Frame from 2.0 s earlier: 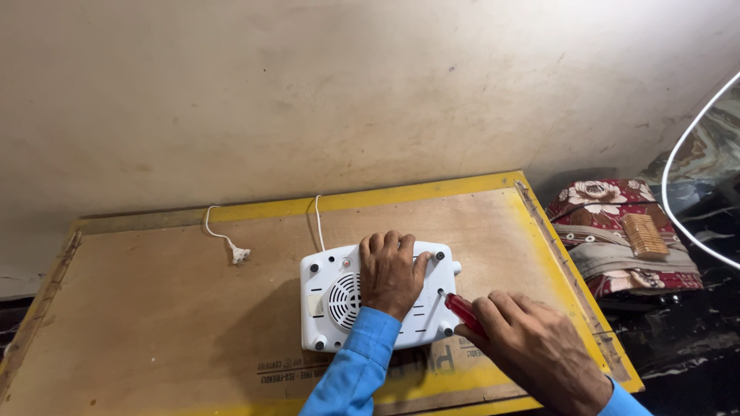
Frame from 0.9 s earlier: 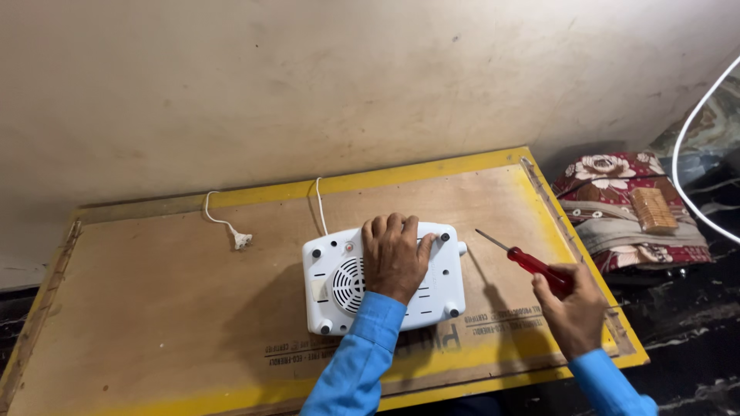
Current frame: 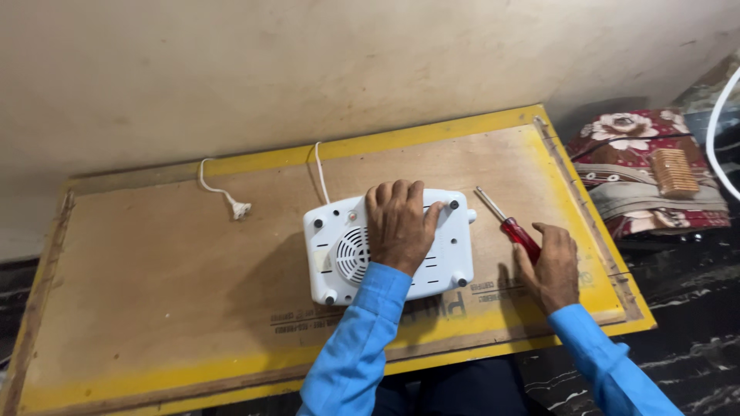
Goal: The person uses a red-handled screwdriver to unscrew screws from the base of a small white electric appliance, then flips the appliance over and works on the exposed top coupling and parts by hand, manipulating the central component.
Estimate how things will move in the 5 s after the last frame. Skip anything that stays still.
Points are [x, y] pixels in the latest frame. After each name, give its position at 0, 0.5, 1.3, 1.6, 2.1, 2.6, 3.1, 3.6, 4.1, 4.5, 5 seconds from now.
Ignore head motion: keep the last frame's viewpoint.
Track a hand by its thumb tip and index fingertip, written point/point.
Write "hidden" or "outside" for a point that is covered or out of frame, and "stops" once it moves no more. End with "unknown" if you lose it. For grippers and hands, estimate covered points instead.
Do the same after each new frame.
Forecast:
white mixer base appliance: [387, 247] [395, 247] [418, 256] [423, 258] [415, 215] [399, 181] [402, 182] [400, 190] [399, 204] [398, 206] [397, 211]
left hand: [443, 206]/[420, 194] [417, 224]/[403, 192] [362, 276]/[339, 236] [367, 282]/[340, 239] [374, 276]/[323, 202] [360, 247]/[315, 169] [361, 258]/[313, 170] [361, 257]/[315, 173] [360, 246]/[314, 189] [345, 253]/[308, 203] [333, 271]/[324, 233]
right hand: [519, 246]/[538, 224] [470, 245]/[478, 211] [472, 249]/[480, 225] [482, 256]/[488, 232] [478, 234]/[480, 210] [458, 212]/[456, 172] [459, 220]/[461, 180] [486, 217]/[466, 183] [473, 204]/[461, 190] [470, 209]/[462, 186] [465, 220]/[461, 191]

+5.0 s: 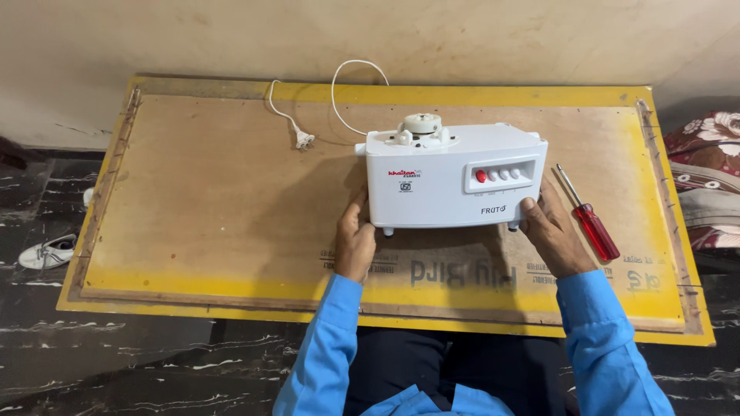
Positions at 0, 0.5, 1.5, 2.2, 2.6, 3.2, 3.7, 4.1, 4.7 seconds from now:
white mixer base appliance: [454, 173] [453, 175] [446, 204] [448, 204] [451, 190] [452, 178] [453, 169] [454, 167] [449, 158]
left hand: [372, 221]/[371, 181] [377, 182]/[375, 192] [360, 220]/[362, 226] [365, 228]/[366, 220] [367, 209]/[369, 207] [372, 193]/[374, 194] [375, 181]/[376, 182] [411, 199]/[413, 178] [431, 204]/[439, 177]
right hand: [522, 197]/[522, 167] [524, 203]/[519, 177] [505, 256]/[511, 221] [504, 263]/[515, 220] [503, 247]/[517, 206] [502, 233]/[516, 193] [496, 221]/[516, 192] [482, 233]/[517, 213] [452, 235]/[484, 193]

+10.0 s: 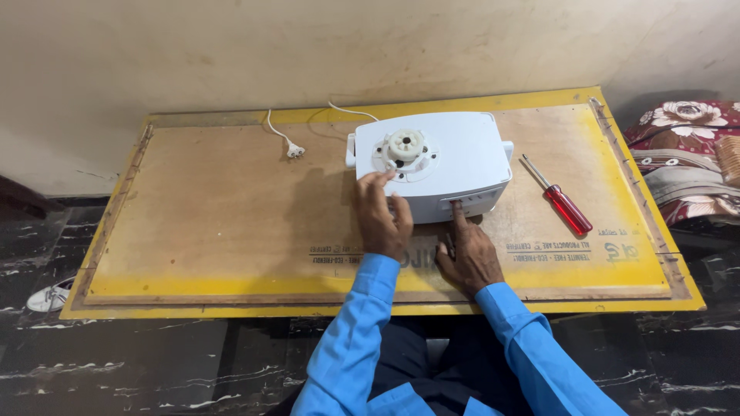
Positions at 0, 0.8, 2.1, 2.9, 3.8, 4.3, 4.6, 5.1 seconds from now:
left hand: [396, 196]/[391, 175] [374, 181]/[375, 161] [374, 178]/[353, 153] [375, 176]/[351, 151] [375, 176]/[357, 154] stops
right hand: [441, 245]/[460, 194] [444, 246]/[460, 195] [475, 221]/[507, 182] [484, 224]/[511, 200] [459, 240]/[485, 196] [457, 238]/[486, 191] [462, 235]/[484, 191] [456, 239]/[471, 222]

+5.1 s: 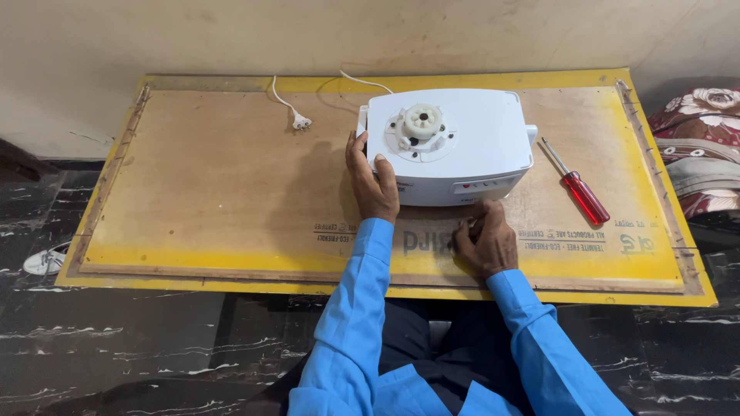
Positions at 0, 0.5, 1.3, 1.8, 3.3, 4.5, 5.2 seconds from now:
right hand: [462, 222]/[479, 206] [456, 231]/[464, 228] [451, 234]/[448, 214] [454, 232]/[453, 225] [455, 219]/[468, 233] [473, 215]/[501, 177] [474, 213]/[502, 176]

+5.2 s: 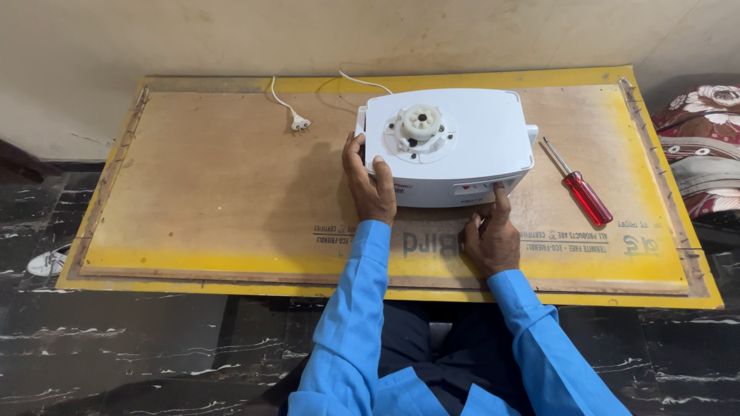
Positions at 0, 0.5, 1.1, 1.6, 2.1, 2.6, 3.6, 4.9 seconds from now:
left hand: [379, 156]/[360, 131] [379, 157]/[361, 132] [379, 156]/[361, 132] [379, 158]/[362, 133] [379, 157]/[362, 133] [379, 157]/[362, 132] [374, 158]/[358, 132] [381, 157]/[372, 143]
right hand: [475, 213]/[503, 175] [476, 216]/[501, 178] [478, 217]/[503, 178] [459, 225]/[472, 205] [454, 228]/[474, 185] [453, 230]/[471, 183] [460, 227]/[466, 183] [490, 207]/[512, 186]

